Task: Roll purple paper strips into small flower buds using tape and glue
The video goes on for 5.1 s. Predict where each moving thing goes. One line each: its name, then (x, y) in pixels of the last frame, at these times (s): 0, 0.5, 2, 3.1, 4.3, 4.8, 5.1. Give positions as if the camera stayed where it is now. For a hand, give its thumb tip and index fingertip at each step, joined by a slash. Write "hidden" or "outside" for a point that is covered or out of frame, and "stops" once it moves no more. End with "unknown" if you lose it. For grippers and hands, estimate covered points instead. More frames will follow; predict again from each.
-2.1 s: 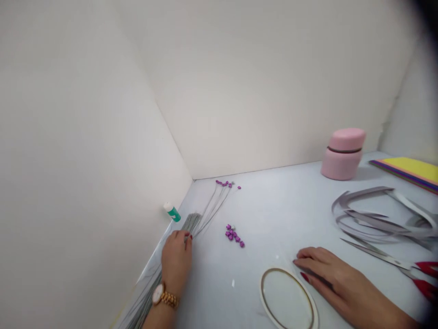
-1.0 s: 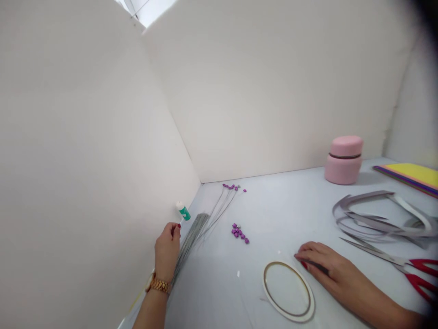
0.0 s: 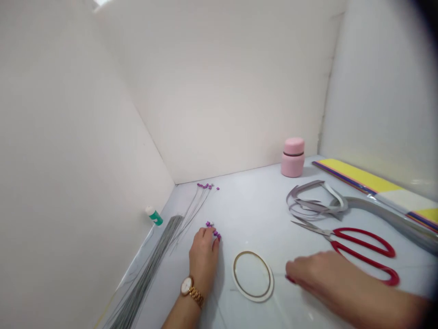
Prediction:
thin gray floral wire: (282, 275) (337, 286) stops
small purple paper bud: hidden (252, 257) (258, 265) (258, 265) (259, 267) (248, 260) (222, 244)
left hand: (215, 240)/(220, 233) (247, 259)/(256, 255) (251, 275)/(259, 272) (257, 270)/(260, 274) (255, 275)/(260, 262) (248, 256)/(252, 263) (222, 243)/(219, 240)
right hand: (301, 282)/(296, 299) (266, 261)/(265, 272) (268, 269)/(259, 273) (264, 266)/(257, 272) (260, 255)/(261, 276) (260, 257)/(261, 276) (265, 246)/(265, 258)

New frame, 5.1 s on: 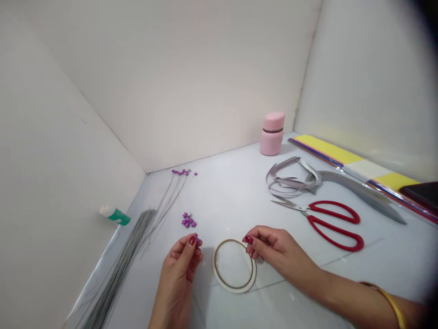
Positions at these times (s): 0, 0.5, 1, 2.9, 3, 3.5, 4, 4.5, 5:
small purple paper bud: (198, 242) (196, 244) (192, 242) (184, 239) (179, 241) (184, 242) (189, 243) (195, 244) (196, 248)
green and white glue bottle: (116, 216) (116, 216) (116, 216) (116, 216) (116, 216) (113, 214) (195, 223) (213, 236) (210, 241)
thin white tape roll: (235, 265) (231, 267) (232, 263) hidden (234, 248) stops
left hand: (198, 241)/(196, 238) (194, 239)/(195, 241) (188, 241)/(189, 237) (182, 236)/(181, 236) (177, 237)/(175, 236) (177, 238)/(178, 244) (185, 245)/(183, 238) (192, 242)/(195, 238) (194, 245)/(197, 242)
right hand: (247, 238)/(247, 249) (241, 281)/(233, 283) (227, 288)/(227, 286) unknown

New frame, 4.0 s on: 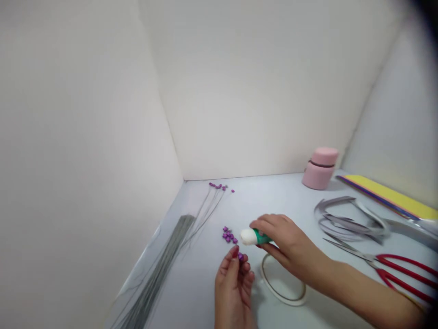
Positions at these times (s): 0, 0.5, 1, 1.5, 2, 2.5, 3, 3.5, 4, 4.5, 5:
small purple paper bud: (242, 257) (254, 258) (255, 263) (258, 263) (261, 266) (253, 258) (259, 265) (247, 255) (254, 260) (273, 272) (280, 280)
green and white glue bottle: (255, 237) (276, 254) (273, 259) (275, 257) (276, 256) (276, 259) (297, 220) stops
thin white tape roll: (283, 278) (283, 278) (283, 278) (283, 278) (283, 278) (283, 278) (283, 278) (283, 278) (278, 262) (288, 263) (288, 268)
left hand: (235, 257)/(236, 250) (254, 255)/(251, 253) (255, 259)/(254, 257) (256, 259)/(253, 259) (259, 260)/(257, 261) (255, 259)/(253, 260) (255, 264)/(253, 256) (241, 258)/(243, 250) (249, 262)/(250, 254) (277, 271)/(268, 266) (284, 279)/(275, 275)
right hand: (259, 237)/(247, 228) (295, 248)/(274, 247) (291, 253)/(270, 249) (290, 254)/(270, 247) (291, 255)/(272, 248) (288, 262)/(271, 252) (293, 221)/(294, 215) (301, 227)/(313, 209) (290, 280)/(290, 283) (300, 271)/(292, 274) (299, 282)/(291, 288)

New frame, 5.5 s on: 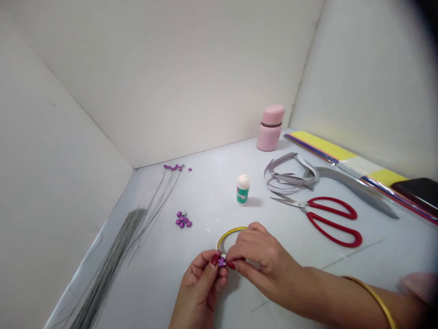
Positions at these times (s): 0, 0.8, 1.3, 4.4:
thin white tape roll: (235, 241) (234, 241) (234, 242) (248, 224)
left hand: (224, 262)/(219, 255) (226, 263)/(220, 257) (225, 263)/(220, 257) (216, 271)/(219, 260)

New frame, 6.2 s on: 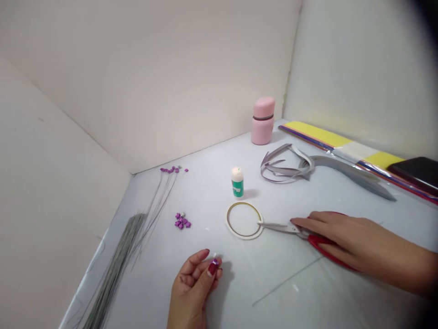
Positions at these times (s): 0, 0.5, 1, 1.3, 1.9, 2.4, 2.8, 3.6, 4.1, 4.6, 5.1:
small purple paper bud: (216, 260) (228, 278) (235, 282) (230, 282) (233, 284) (232, 285) (233, 285) (231, 282) stops
left hand: (218, 261)/(206, 254) (229, 279)/(221, 265) (234, 285)/(227, 270) (234, 285)/(226, 271) (236, 286)/(228, 272) (236, 288)/(228, 273) (232, 283)/(228, 269) (231, 284)/(224, 267) (231, 284)/(224, 266) (230, 285)/(223, 264) (228, 283)/(222, 263)

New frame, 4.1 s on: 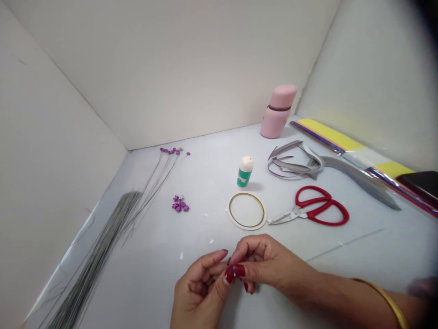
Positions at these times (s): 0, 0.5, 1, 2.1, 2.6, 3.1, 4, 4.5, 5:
left hand: (235, 272)/(227, 254) (233, 273)/(225, 251) (230, 271)/(224, 250) (237, 276)/(229, 259) (235, 273)/(227, 253) (236, 272)/(226, 252) (231, 269)/(222, 248) (231, 267)/(226, 262) (232, 269)/(232, 268)
right hand: (236, 268)/(233, 266) (237, 266)/(234, 264) (235, 262)/(236, 265) (239, 269)/(239, 269) (238, 265)/(241, 267) (236, 267)/(238, 264) (234, 263)/(237, 265) (234, 267)/(236, 267) (236, 273)/(239, 273)

